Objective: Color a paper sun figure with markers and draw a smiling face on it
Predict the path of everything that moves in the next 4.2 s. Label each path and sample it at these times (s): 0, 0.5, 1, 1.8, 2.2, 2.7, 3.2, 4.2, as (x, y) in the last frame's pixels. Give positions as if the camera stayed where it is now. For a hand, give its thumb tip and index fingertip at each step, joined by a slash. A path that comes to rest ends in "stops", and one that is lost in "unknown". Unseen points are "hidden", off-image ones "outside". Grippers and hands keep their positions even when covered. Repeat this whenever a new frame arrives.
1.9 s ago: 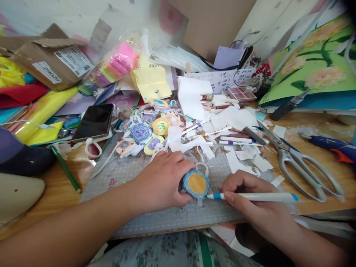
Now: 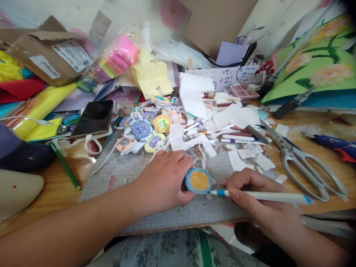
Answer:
white marker with blue ends: (260, 196) (264, 188) (260, 179) (265, 192) (263, 205) (265, 193) hidden hidden
left hand: (191, 193)/(189, 174) (191, 193)/(190, 174) (191, 194)/(190, 175) (191, 198)/(196, 174) (191, 198)/(195, 174) (192, 200)/(195, 175) (195, 183)/(200, 160) outside
right hand: (229, 186)/(233, 195) (232, 177)/(236, 187) (229, 169)/(233, 177) (231, 184)/(233, 192) (230, 193)/(233, 202) (233, 185)/(234, 193) (276, 188)/(278, 183) outside

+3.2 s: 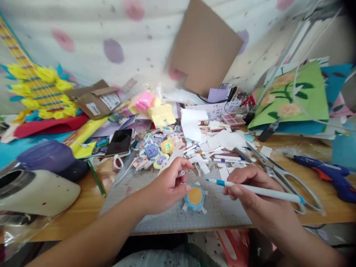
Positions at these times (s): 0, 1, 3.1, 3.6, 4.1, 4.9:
paper sun figure with orange center and blue rim: (195, 197) (195, 197) (195, 197) (193, 196) (195, 196) (179, 200)
white marker with blue ends: (256, 191) (233, 261) (199, 180) stops
left hand: (189, 188)/(192, 172) outside unknown
right hand: (233, 187)/(237, 185) outside (219, 202)/(214, 198) (200, 222)/(192, 185) (201, 210)/(188, 185) (210, 225)/(212, 183)

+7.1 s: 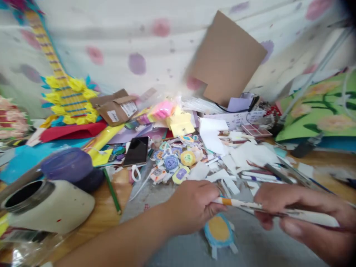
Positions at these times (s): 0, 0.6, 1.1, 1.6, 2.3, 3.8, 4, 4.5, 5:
white marker with orange tip: (275, 211) (300, 231) (289, 236) (291, 246) (287, 248) (287, 245) (286, 246) (284, 243) (286, 241)
left hand: (233, 210)/(217, 209) (216, 200)/(223, 210) (221, 253)/(216, 216) (212, 238)/(221, 222) stops
right hand: (264, 218)/(262, 214) (274, 224)/(269, 222) (257, 221)/(268, 237) (252, 229)/(267, 251) (252, 231)/(263, 250) (251, 229)/(262, 249) (249, 229)/(262, 252) (252, 226)/(264, 248) (253, 228)/(264, 247)

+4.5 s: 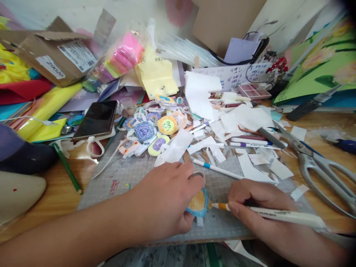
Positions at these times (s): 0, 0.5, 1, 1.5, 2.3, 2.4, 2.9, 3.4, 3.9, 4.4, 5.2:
paper sun figure with orange center and blue rim: (196, 201) (196, 201) (196, 201) (197, 203) (195, 201) (196, 201) (196, 202) (193, 192) stops
white marker with orange tip: (266, 214) (269, 211) (268, 213) (267, 217) (265, 211) (267, 211) (264, 216) (275, 204) (262, 213) (257, 216) (256, 213)
left hand: (189, 212)/(196, 194) (188, 212)/(196, 194) (189, 212)/(197, 193) (189, 213)/(197, 194) (189, 213)/(197, 193) (190, 214)/(197, 192) (189, 213)/(195, 193) (201, 222)/(185, 179) (187, 201)/(187, 182) (188, 199)/(190, 181) (189, 200)/(190, 183)
right hand: (233, 198)/(242, 218) (232, 199)/(242, 216) (231, 199)/(243, 218) (229, 202)/(241, 221) (231, 197)/(243, 215) (232, 197)/(244, 215) (228, 201)/(239, 220) (243, 189)/(250, 207) (227, 201)/(237, 214) (222, 202)/(233, 219) (223, 200)/(233, 216)

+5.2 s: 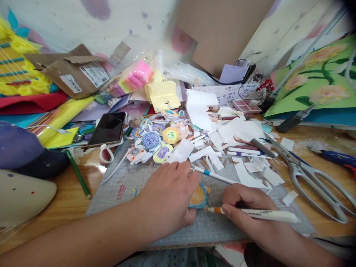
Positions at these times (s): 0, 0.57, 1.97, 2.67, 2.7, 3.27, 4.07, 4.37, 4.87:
white marker with orange tip: (251, 214) (252, 214) (250, 217) (253, 213) (253, 213) (262, 211) (262, 206) (262, 217) (250, 233)
left hand: (192, 203)/(193, 188) (191, 205)/(193, 188) (193, 207)/(192, 189) (193, 205)/(193, 188) (193, 205)/(193, 188) (193, 208)/(191, 188) (180, 205)/(199, 178) (182, 201)/(194, 183) (184, 198)/(191, 186)
right hand: (223, 203)/(232, 218) (224, 202)/(233, 217) (221, 205)/(231, 220) (222, 202)/(232, 217) (222, 202)/(233, 217) (230, 199)/(241, 214) (232, 195)/(240, 209) (229, 205)/(237, 217) (217, 215)/(225, 234)

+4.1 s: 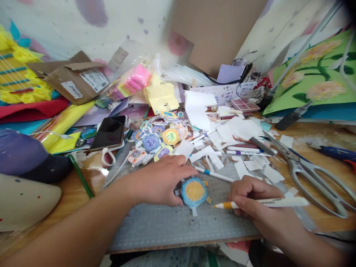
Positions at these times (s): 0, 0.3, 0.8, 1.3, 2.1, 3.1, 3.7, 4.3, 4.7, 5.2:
white marker with orange tip: (261, 203) (261, 214) (250, 230) (249, 228) (250, 226) (251, 225) (248, 227) (249, 223) stops
left hand: (182, 205)/(199, 178) (183, 201)/(195, 183) (185, 198)/(192, 186) (186, 200)/(192, 184) stops
right hand: (231, 194)/(240, 206) (230, 203)/(238, 215) (218, 214)/(226, 232) (218, 214)/(226, 231) (219, 213)/(229, 231) (220, 212)/(231, 231) (216, 214)/(227, 231) (219, 213)/(230, 230) (218, 210)/(228, 227) (219, 213)/(228, 230)

